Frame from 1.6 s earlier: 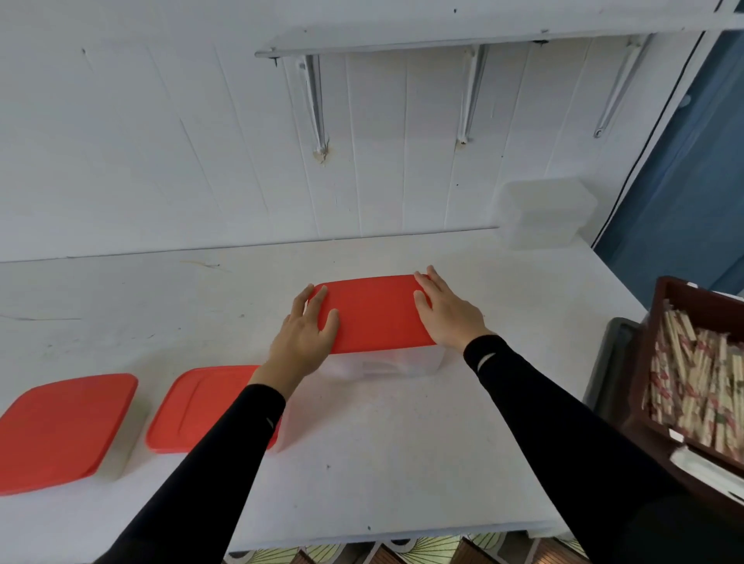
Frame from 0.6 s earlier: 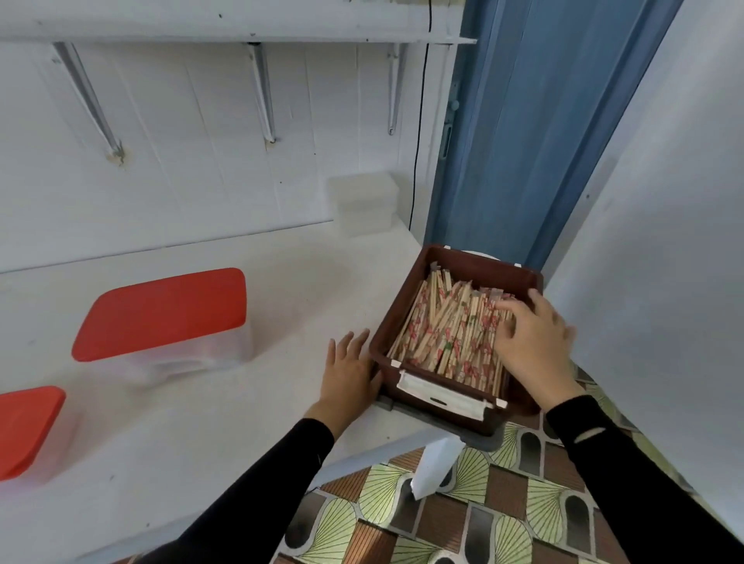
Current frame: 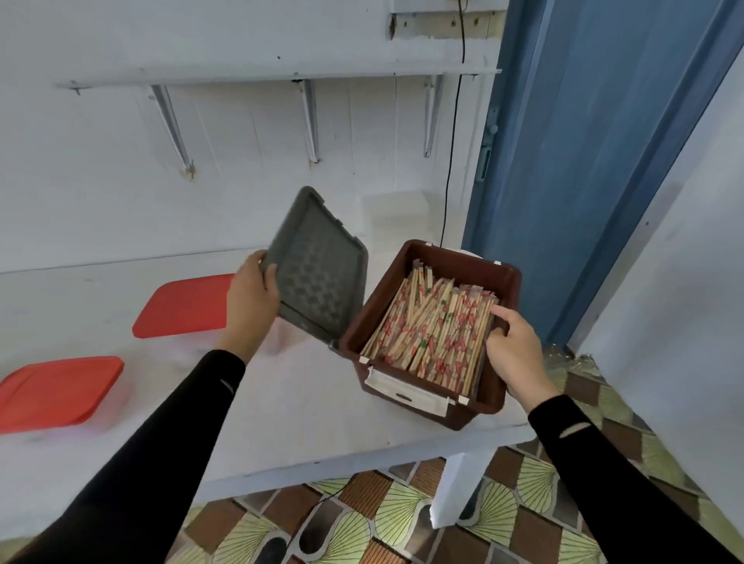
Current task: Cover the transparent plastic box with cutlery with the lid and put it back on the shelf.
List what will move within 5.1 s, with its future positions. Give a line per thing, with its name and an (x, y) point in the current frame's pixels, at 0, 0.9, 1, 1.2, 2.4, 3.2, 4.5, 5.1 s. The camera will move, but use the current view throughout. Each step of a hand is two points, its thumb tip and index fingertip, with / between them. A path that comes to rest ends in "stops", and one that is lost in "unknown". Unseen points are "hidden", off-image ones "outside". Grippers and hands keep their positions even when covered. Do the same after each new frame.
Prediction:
brown bin of chopsticks: (432, 335) (403, 397) (403, 397) (403, 397) (403, 397) (403, 397) (330, 389) outside
gray bin lid: (316, 267) (405, 329) (400, 330) (409, 340) (403, 330) (398, 331) (325, 308) outside
left hand: (270, 266)/(263, 255) (334, 328)/(336, 318) (331, 325)/(336, 313) (334, 302)/(347, 294) (340, 322)/(334, 295) (426, 323)/(421, 298) (257, 307)/(264, 324) outside
right hand: (498, 330)/(491, 305) (459, 325)/(494, 294) (454, 318)/(470, 279) (414, 317)/(404, 299) (375, 318)/(366, 303) (490, 317)/(489, 324) (395, 274)/(378, 291) outside

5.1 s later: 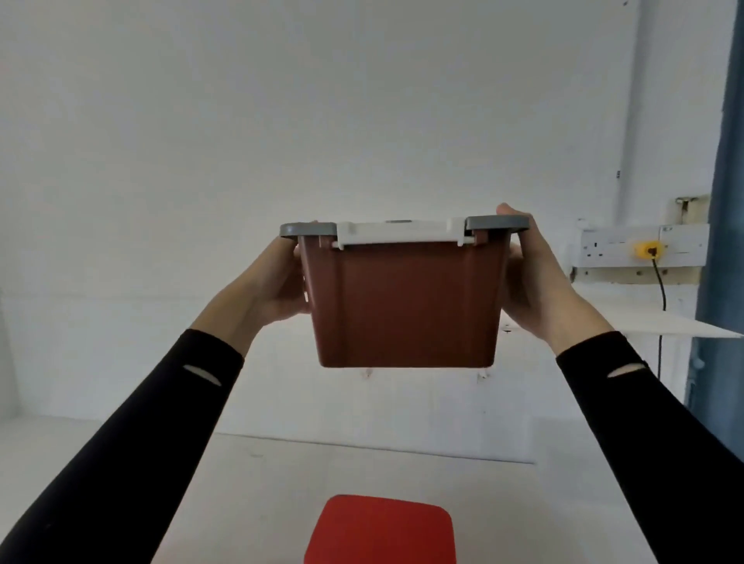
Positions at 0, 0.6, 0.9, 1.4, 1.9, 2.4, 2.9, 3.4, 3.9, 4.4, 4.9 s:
large clear box with red lid: (381, 535) (381, 535) (381, 535) (383, 562) (429, 416) (505, 284) (495, 289) (476, 284) stops
brown bin of chopsticks: (405, 297) (378, 288) (384, 289) (378, 291) stops
gray bin lid: (405, 226) (386, 250) (390, 252) (385, 251) stops
small pinkish container with red lid: outside outside outside outside outside outside outside outside outside outside (389, 453)
shallow clear container with red lid: outside outside outside outside outside outside outside outside outside outside (382, 517)
left hand: (323, 228)/(331, 244) (333, 246)/(350, 254) (337, 278)/(343, 281) outside/(324, 506) (387, 463)/(349, 364) (520, 324)/(447, 262) (515, 317)/(472, 267) (416, 365)/(403, 347) outside outside (343, 491)/(340, 458)
right hand: (486, 206)/(468, 249) (429, 239)/(423, 248) (449, 253)/(443, 253) (438, 519)/(443, 524) (507, 377)/(488, 371) (563, 275)/(570, 240) (506, 284)/(515, 260) (502, 282)/(505, 252) outside/(266, 549) (282, 554)/outside (437, 452)/(427, 452)

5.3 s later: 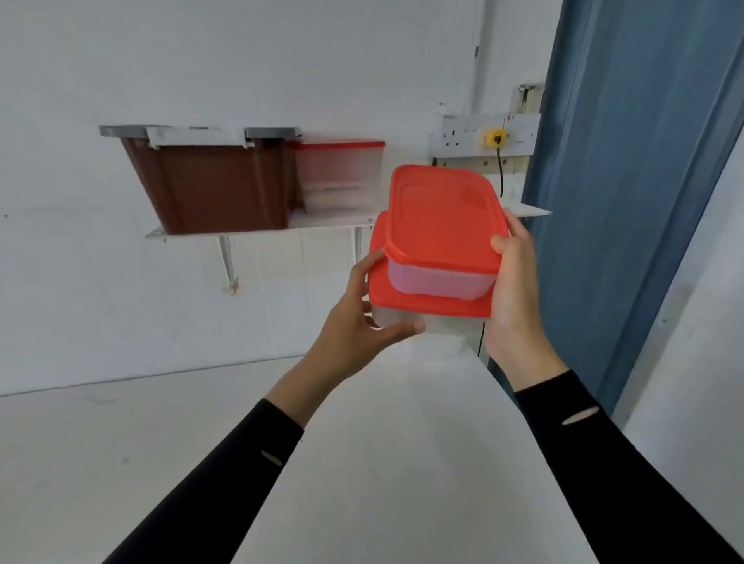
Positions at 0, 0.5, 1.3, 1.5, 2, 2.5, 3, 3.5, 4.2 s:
small pinkish container with red lid: (444, 230) (448, 157) (417, 153) stops
shallow clear container with red lid: (428, 305) (456, 198) (438, 189) (437, 188) (429, 187) stops
translucent white plastic tub: (439, 347) (439, 347) (439, 347) (435, 324) (452, 362) (468, 294) (549, 135) (511, 168) (502, 167)
left hand: (423, 329)/(386, 251) (452, 206)/(409, 171) (435, 191)/(394, 163) (434, 189)/(395, 159) (435, 190)/(398, 166) (407, 192)/(384, 145) (406, 201)/(391, 178) (405, 179)/(389, 177) (402, 180)/(385, 176)
right hand: (494, 238)/(492, 202) (513, 121)/(473, 141) (421, 313)/(439, 320) (424, 320)/(427, 326) (456, 362)/(458, 377) (509, 277)/(494, 286) (576, 123)/(570, 139) (520, 138)/(525, 144) (506, 141)/(507, 149)

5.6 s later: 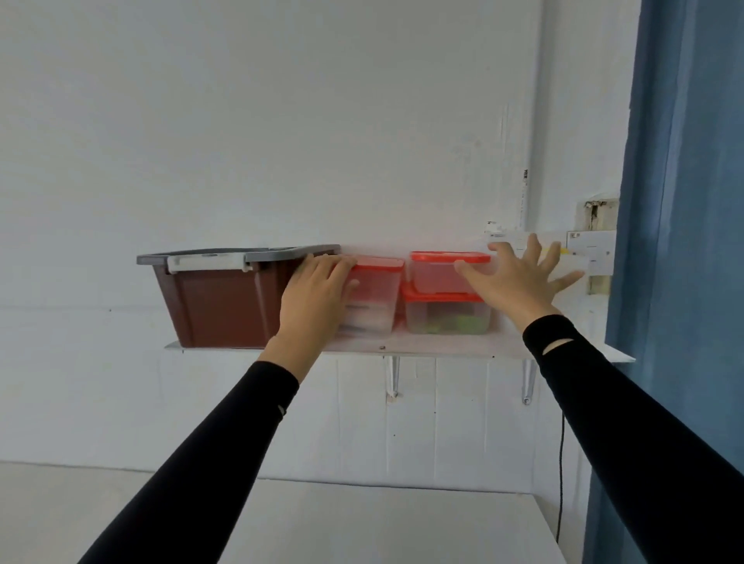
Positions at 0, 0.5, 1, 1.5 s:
large clear box with red lid: (364, 297) (361, 295) (346, 298) (346, 296)
left hand: (351, 277)/(345, 263) (340, 284)/(330, 248) (281, 291)/(247, 270) (289, 285)/(260, 269)
right hand: (459, 263)/(490, 245) (457, 270)/(468, 240) (384, 265)/(362, 261) (379, 284)/(357, 264)

